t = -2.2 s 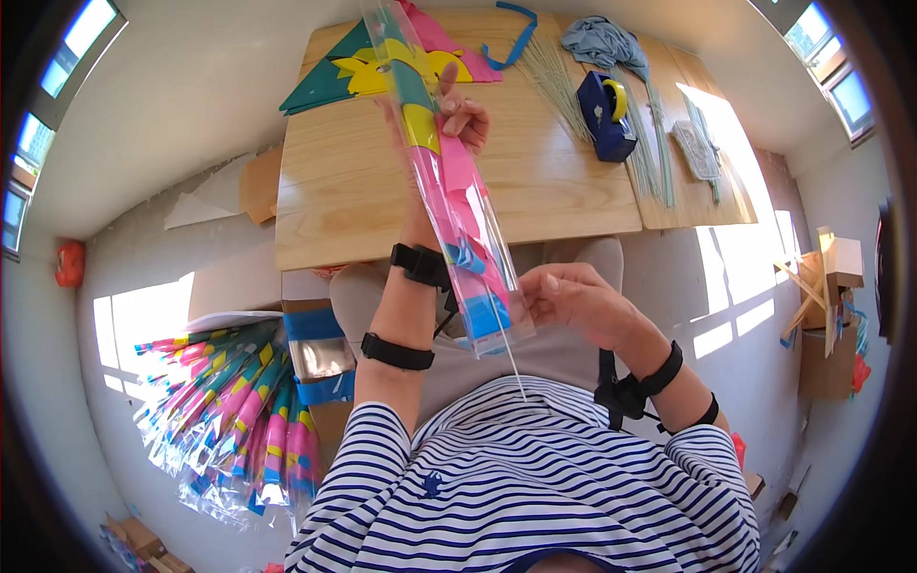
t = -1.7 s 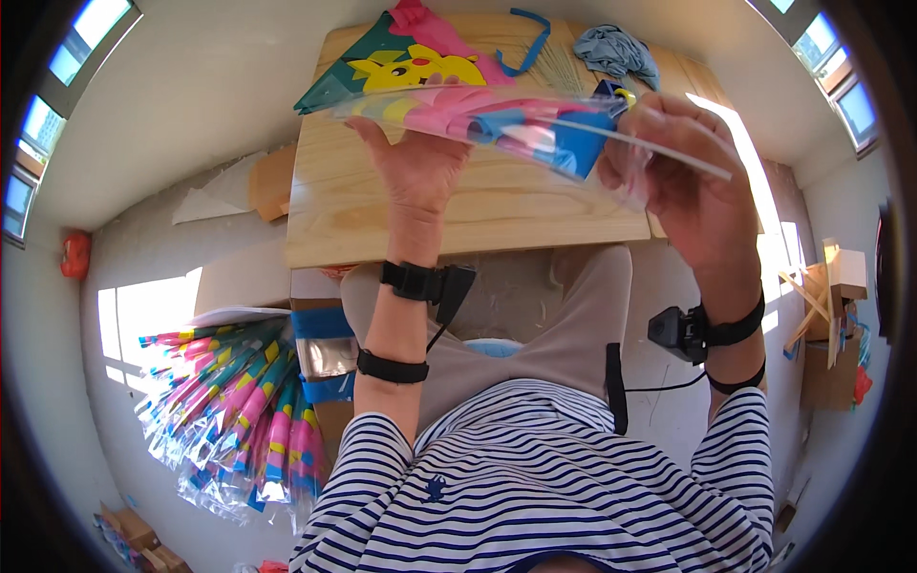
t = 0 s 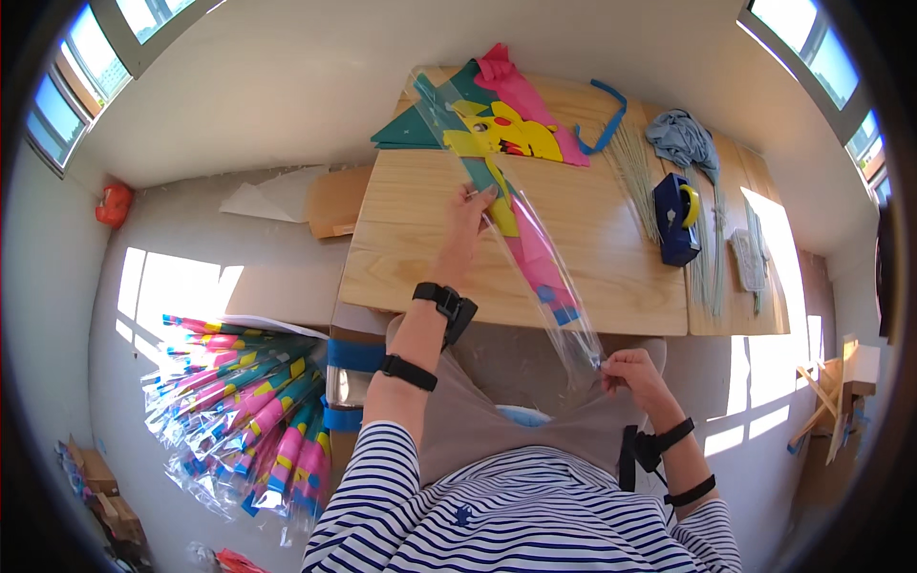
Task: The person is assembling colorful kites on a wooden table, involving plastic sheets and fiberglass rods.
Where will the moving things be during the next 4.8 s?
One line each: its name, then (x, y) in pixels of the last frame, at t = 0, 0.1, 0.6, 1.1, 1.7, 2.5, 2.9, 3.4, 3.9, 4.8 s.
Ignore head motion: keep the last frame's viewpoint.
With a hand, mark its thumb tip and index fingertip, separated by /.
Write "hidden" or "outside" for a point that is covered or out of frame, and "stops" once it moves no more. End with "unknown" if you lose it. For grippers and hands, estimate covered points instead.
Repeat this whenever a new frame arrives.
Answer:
rolled kite in clear plastic sleeve: (513, 226) (499, 217) (492, 208) (483, 213) (489, 210) (491, 204) (489, 199) (490, 203) (493, 205) (495, 210)
thin clear adhesive backing strip: hidden hidden hidden hidden hidden hidden hidden hidden (518, 310) (546, 360)
left hand: (490, 189)/(486, 184) (473, 192)/(454, 185) (514, 298)/(516, 277) (500, 307)/(507, 289) (505, 301)/(511, 280) (505, 289)/(511, 268) unknown
right hand: (604, 364)/(603, 374) (575, 335)/(574, 345) (541, 308)/(541, 319) (533, 323)/(536, 328) (524, 323)/(517, 317) (519, 314)/(517, 308) (514, 314)/(511, 311) (518, 312)/(510, 306) (528, 337)/(525, 333) (558, 360)/(549, 358)

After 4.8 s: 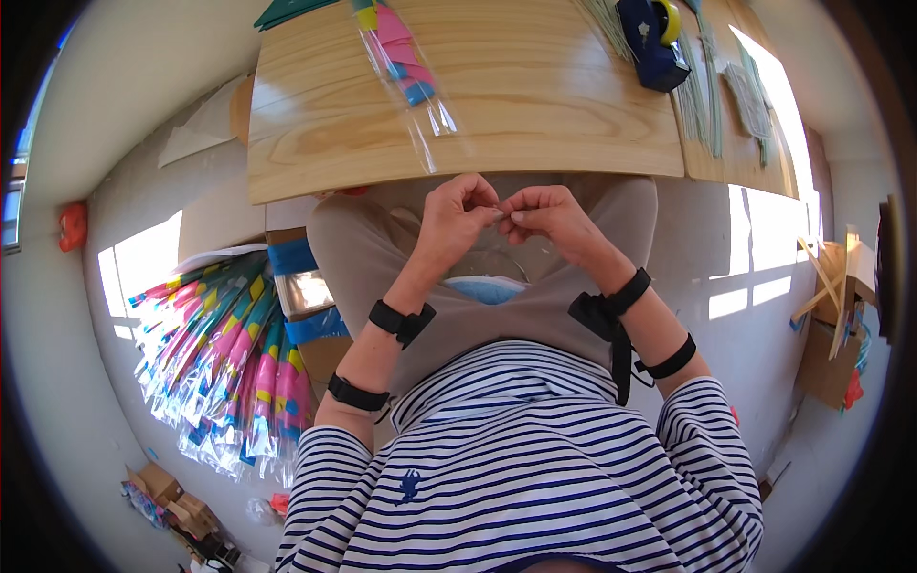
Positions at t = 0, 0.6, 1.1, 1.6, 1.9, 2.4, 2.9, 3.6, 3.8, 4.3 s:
thin clear adhesive backing strip: (502, 215) (482, 210) hidden hidden hidden hidden hidden hidden hidden hidden
left hand: (493, 213)/(490, 203) (470, 211)/(464, 205) (442, 203)/(441, 195) (436, 197)/(435, 161) (428, 176)/(432, 156) (420, 176)/(427, 170) (415, 163)/(415, 162) (418, 163)/(409, 146) (411, 179)/(401, 157) (444, 206)/(444, 167)
right hand: (517, 214)/(505, 212) (498, 214)/(497, 202) (514, 222)/(516, 227) (503, 179)/(495, 147) (478, 167)/(448, 127) (481, 170)/(457, 135) (476, 155)/(467, 139) (465, 141)/(471, 136) stops

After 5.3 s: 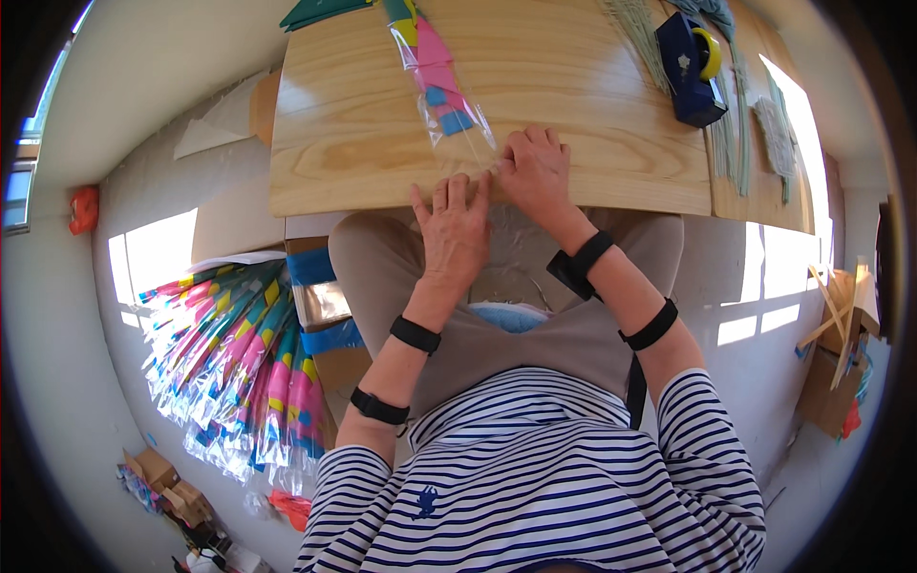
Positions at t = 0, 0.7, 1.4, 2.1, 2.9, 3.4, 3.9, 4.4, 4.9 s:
rolled kite in clear plastic sleeve: (431, 59) (432, 60) (435, 63) (411, 175) (163, 356) hidden hidden hidden hidden
left hand: (483, 225)/(489, 175) (471, 220)/(478, 180) (454, 207)/(462, 198) (454, 194)/(459, 162) (140, 376)/(142, 382) (230, 286)/(220, 279) (320, 170)/(313, 152) (287, 42)/(279, 40) (284, 35)/(281, 36)
right hand: (506, 161)/(512, 155) (497, 217)/(503, 168) (501, 231)/(494, 190) (493, 356)/(483, 332) (436, 267)/(441, 265) (534, 113)/(542, 114) outside (508, 13)/outside (505, 11)/outside

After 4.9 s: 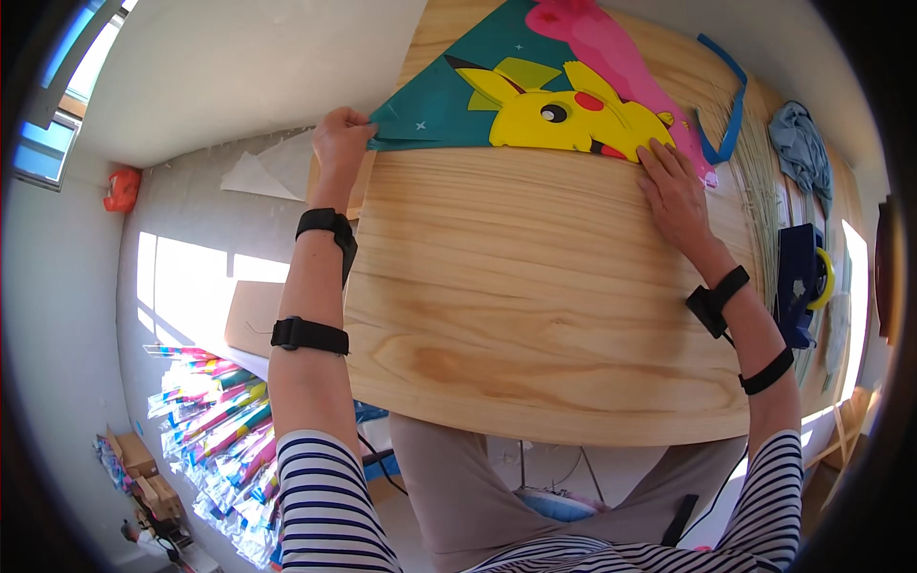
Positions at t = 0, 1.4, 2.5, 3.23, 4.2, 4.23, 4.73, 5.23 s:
Pikachu kite sheet: (545, 97) (547, 149) (586, 337) (629, 415) (660, 560) (659, 558) (673, 387) (627, 346)
left hand: (371, 126)/(366, 126) (589, 362)/(608, 338) (447, 219)/(440, 203) (578, 366)/(571, 339) (659, 553)/(665, 543) (659, 549)/(663, 539) (298, 253)/(282, 238) (300, 220)/(284, 210)
right hand: (646, 180)/(645, 150) (621, 216)/(612, 201) (629, 411)/(663, 366) (653, 453)/(688, 417) (683, 562)/(699, 555) (686, 557)/(701, 552) (800, 438)/(796, 437) (790, 386)/(786, 387)

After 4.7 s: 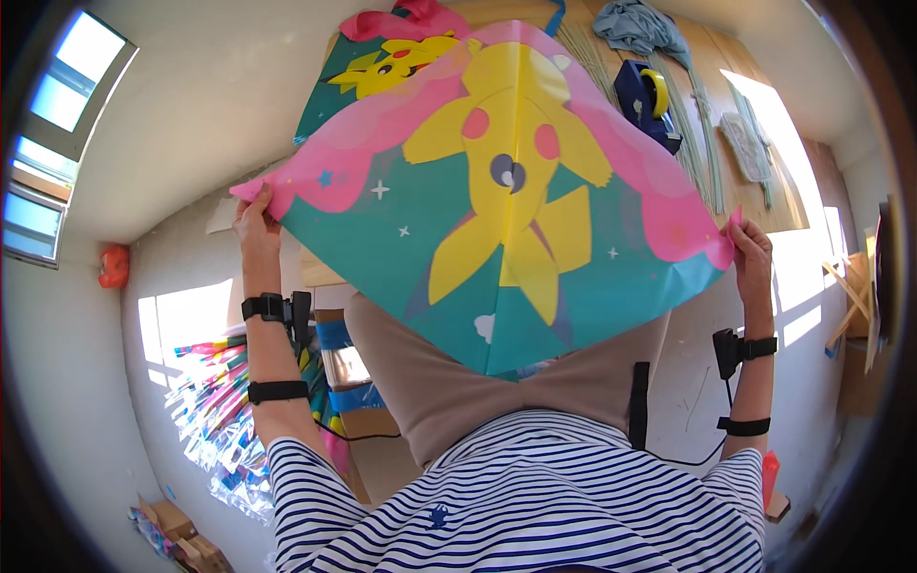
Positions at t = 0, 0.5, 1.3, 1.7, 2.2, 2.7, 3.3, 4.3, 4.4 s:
Pikachu kite sheet: (504, 179) (490, 190) (477, 212) (507, 211) (510, 190) (502, 179) (498, 211) stops
left hand: (268, 186)/(259, 181) (269, 187)/(258, 186) (419, 250)/(413, 196) (440, 229)/(469, 185) (434, 163)/(447, 121) (473, 222)/(454, 159) (465, 273)/(440, 217) (471, 293)/(456, 245) (469, 293)/(456, 245)
right hand: (733, 224)/(727, 225) (711, 203)/(707, 207) (611, 326)/(606, 324) (533, 262)/(528, 232) (543, 264)/(557, 214) (526, 261)/(542, 214) (539, 312)/(549, 263) (473, 294)/(475, 241) (474, 293)/(475, 241)

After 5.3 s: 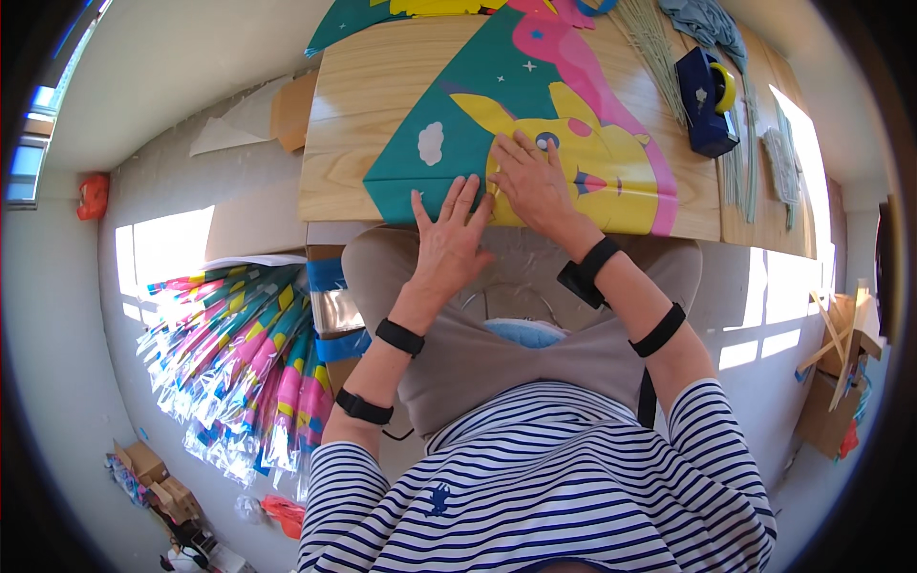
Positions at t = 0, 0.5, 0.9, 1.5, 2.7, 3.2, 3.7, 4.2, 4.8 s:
left hand: (486, 255)/(490, 198) (485, 260)/(481, 196) (449, 252)/(420, 187) (466, 242)/(444, 181) (467, 248)/(460, 187) (474, 247)/(461, 185) (469, 246)/(460, 186) (461, 243)/(445, 186) (459, 222)/(455, 186)
right hand: (494, 180)/(497, 147) (491, 174)/(497, 148) (492, 175)/(498, 147) (491, 173)/(494, 146) (568, 215)/(601, 182) (606, 207)/(638, 180) (543, 226)/(570, 183) (719, 210)/(726, 208) (741, 192)/(740, 192)

